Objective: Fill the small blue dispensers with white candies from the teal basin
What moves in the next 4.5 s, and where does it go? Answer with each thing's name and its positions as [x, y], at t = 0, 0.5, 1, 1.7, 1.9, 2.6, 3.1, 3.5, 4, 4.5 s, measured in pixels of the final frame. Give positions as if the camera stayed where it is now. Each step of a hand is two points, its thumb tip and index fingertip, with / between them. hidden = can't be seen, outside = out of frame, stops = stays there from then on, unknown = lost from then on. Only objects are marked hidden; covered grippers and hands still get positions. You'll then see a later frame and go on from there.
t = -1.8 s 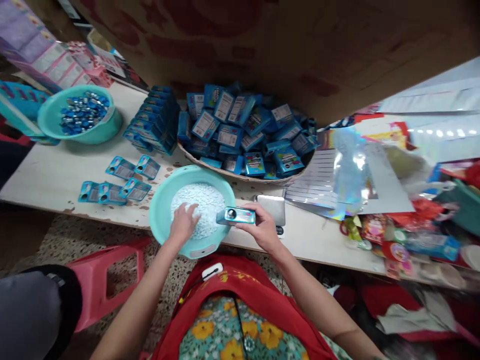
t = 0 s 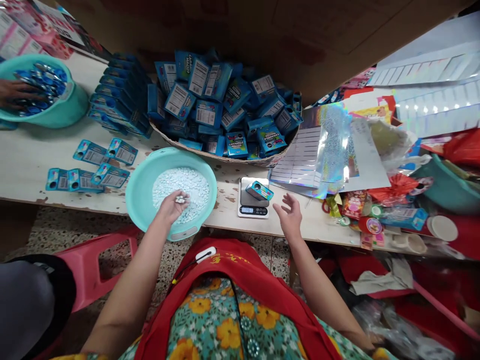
small blue candy dispenser: [260, 191] [199, 196] [189, 196] [263, 191] [263, 190] [263, 190] [248, 187] [191, 196] [193, 192] [202, 194]
handful of white candies: [181, 200] [166, 193] [177, 201] [188, 209] [175, 210] [182, 196] [176, 195] [160, 191] hidden hidden
left hand: [184, 192]/[184, 195] [152, 171]/[164, 188] [141, 173]/[160, 182] [196, 211]/[195, 212] [181, 200]/[182, 199] [176, 184]/[179, 191] [162, 179]/[170, 191] [144, 170]/[162, 186] [153, 160]/[168, 177] [178, 158]/[180, 175]
right hand: [275, 204]/[287, 193] [189, 203]/[194, 192] [180, 204]/[186, 192] [268, 198]/[279, 187] [285, 204]/[289, 199] [288, 203]/[286, 202] [246, 194]/[252, 184] [187, 203]/[189, 191] [190, 196]/[195, 186] [203, 202]/[205, 189]

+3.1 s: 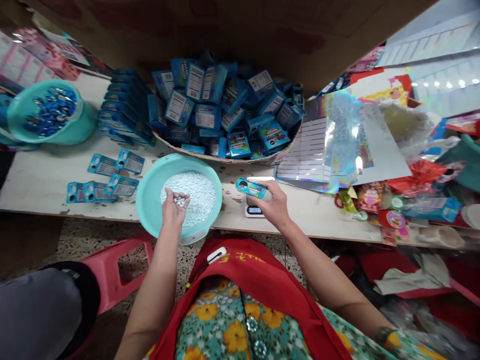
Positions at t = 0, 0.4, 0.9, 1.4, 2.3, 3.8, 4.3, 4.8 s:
small blue candy dispenser: [251, 188] [194, 201] [197, 197] [205, 198] [262, 189] [202, 199] [183, 201] [245, 188]
handful of white candies: [180, 201] [162, 199] hidden hidden hidden hidden hidden hidden
left hand: [166, 187]/[174, 198] [145, 181]/[164, 195] [153, 170]/[170, 185] [176, 166]/[180, 182] [194, 218]/[188, 211] [150, 194]/[176, 189] [157, 208]/[154, 200] [178, 214]/[175, 204]
right hand: [248, 196]/[254, 185] [190, 209]/[192, 196] [193, 202]/[197, 191] [206, 207]/[207, 194] [294, 206]/[298, 198] [195, 215]/[199, 199] [170, 218]/[179, 203] [241, 201]/[248, 186]

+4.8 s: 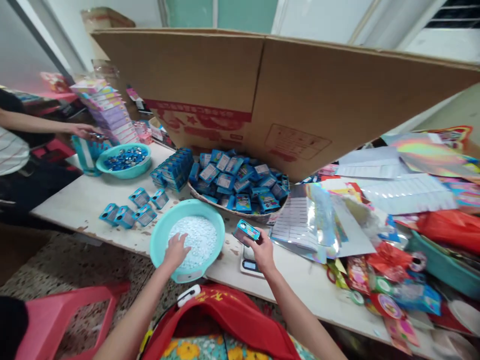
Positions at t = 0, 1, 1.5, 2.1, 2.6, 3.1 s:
small blue candy dispenser: [247, 232] [262, 242] [262, 242] [235, 229] [193, 229] [190, 227]
left hand: [189, 243]/[189, 235] [174, 257]/[168, 245] unknown
right hand: [244, 237]/[250, 229] [294, 273]/[295, 270] [295, 261]/[293, 259] [237, 234]/[239, 226] [189, 233]/[195, 225] [184, 230]/[192, 223]

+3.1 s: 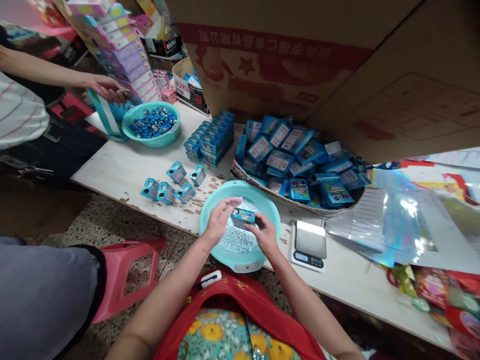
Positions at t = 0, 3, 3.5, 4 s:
teal basin of white candies: [239, 226] outside outside hidden
left hand: [236, 208]/[241, 201] outside unknown

